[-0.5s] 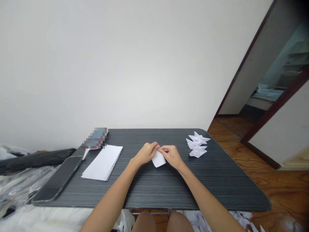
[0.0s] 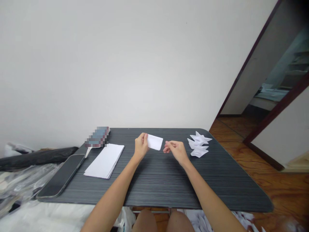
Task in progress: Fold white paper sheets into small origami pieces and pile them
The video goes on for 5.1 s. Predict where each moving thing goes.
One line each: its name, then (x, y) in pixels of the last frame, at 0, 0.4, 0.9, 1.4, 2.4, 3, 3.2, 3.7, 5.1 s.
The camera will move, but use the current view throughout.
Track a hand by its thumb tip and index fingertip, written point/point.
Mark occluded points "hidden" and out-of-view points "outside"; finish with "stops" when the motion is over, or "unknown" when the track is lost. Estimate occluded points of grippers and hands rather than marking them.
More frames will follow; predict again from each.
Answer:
folded white paper: (154, 142) (160, 143) (163, 145) (162, 143) (165, 145) (164, 148) stops
left hand: (148, 135)/(150, 140) (154, 138)/(156, 138) (158, 147)/(161, 145) (158, 143)/(158, 143) (158, 144)/(159, 144) (162, 146)/(163, 146) (161, 145)/(161, 138) (160, 145)/(161, 138) (157, 141)/(158, 144)
right hand: (166, 141)/(164, 146) (163, 142)/(159, 145) (166, 142)/(164, 146) (162, 146)/(162, 141) (166, 142)/(169, 144) (165, 143)/(168, 143) (165, 146)/(169, 134) (165, 148)/(164, 137) (165, 146)/(161, 142)

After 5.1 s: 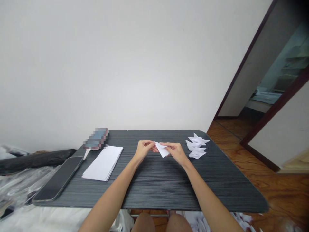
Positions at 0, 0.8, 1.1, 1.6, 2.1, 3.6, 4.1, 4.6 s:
folded white paper: (162, 150) (161, 153) (162, 154) (162, 154) (162, 153) (159, 156) (159, 153) (158, 151)
left hand: (156, 143)/(157, 145) (157, 144)/(157, 151) (157, 146)/(157, 151) (158, 147)/(159, 152) (156, 144)/(159, 148) (157, 152)/(159, 150) unknown
right hand: (164, 147)/(160, 144) (163, 150)/(159, 151) (164, 152)/(158, 154) (162, 149)/(159, 149) (164, 148)/(162, 153) (161, 153)/(160, 151) (161, 154)/(158, 154) (161, 153)/(157, 155)

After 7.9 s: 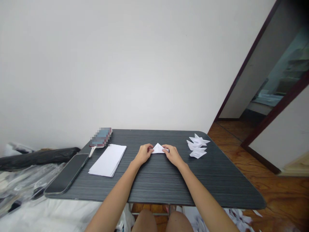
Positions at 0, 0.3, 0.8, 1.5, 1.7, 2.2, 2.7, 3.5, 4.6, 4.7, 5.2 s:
left hand: (153, 150)/(154, 149) (152, 150)/(153, 150) (156, 155)/(160, 155) (153, 151)/(155, 153) (153, 151)/(155, 153) (151, 146)/(153, 146) (151, 144)/(154, 147) (152, 146)/(152, 147) (150, 145)/(151, 146) (150, 146)/(150, 146) (150, 153)/(150, 154)
right hand: (164, 149)/(161, 147) (164, 150)/(161, 148) (165, 154)/(159, 154) (161, 153)/(163, 148) (160, 151)/(162, 147) (162, 146)/(161, 146) (161, 148)/(160, 148) (167, 146)/(163, 145) (165, 146)/(165, 146) (165, 147)/(165, 147) (166, 150)/(165, 153)

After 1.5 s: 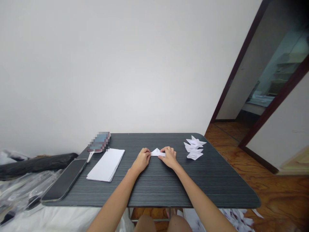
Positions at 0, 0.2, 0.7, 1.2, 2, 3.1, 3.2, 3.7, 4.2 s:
left hand: (151, 154)/(153, 156) (151, 154)/(153, 156) (149, 149)/(151, 150) (149, 147)/(151, 150) (149, 150)/(150, 150) (148, 149)/(149, 150) (148, 149)/(148, 150) (148, 156)/(149, 158) (154, 157)/(152, 156)
right hand: (159, 156)/(161, 151) (159, 155)/(160, 150) (159, 150)/(159, 149) (159, 151)/(158, 151) (164, 149)/(161, 148) (163, 149)/(163, 149) (163, 150)/(163, 150) (164, 153)/(163, 156) (163, 157)/(163, 157)

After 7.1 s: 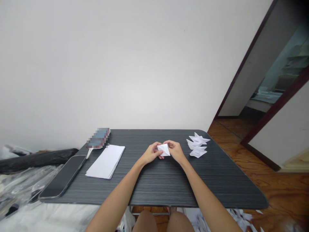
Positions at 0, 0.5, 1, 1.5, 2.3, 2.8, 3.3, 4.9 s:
left hand: (164, 151)/(164, 147) (161, 146)/(162, 149) (160, 146)/(161, 146) (163, 151)/(162, 139) (162, 156)/(163, 154) (162, 154)/(163, 155) stops
right hand: (165, 147)/(163, 145) (166, 145)/(161, 145) (164, 146)/(164, 146) (165, 147)/(163, 145) (166, 154)/(163, 150) (170, 153)/(165, 149) (171, 152)/(167, 151) (166, 157)/(161, 152)

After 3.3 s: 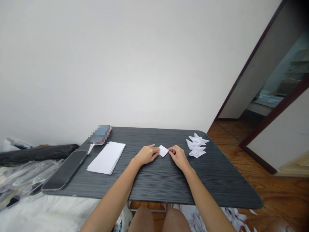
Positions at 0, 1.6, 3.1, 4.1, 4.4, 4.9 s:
left hand: (160, 154)/(163, 153) (160, 152)/(160, 153) (155, 148)/(153, 150) (158, 148)/(158, 147) stops
right hand: (170, 151)/(167, 150) (166, 155)/(161, 150) (164, 149)/(163, 149) (162, 148)/(163, 149) (164, 147)/(162, 149) (165, 148)/(162, 151)

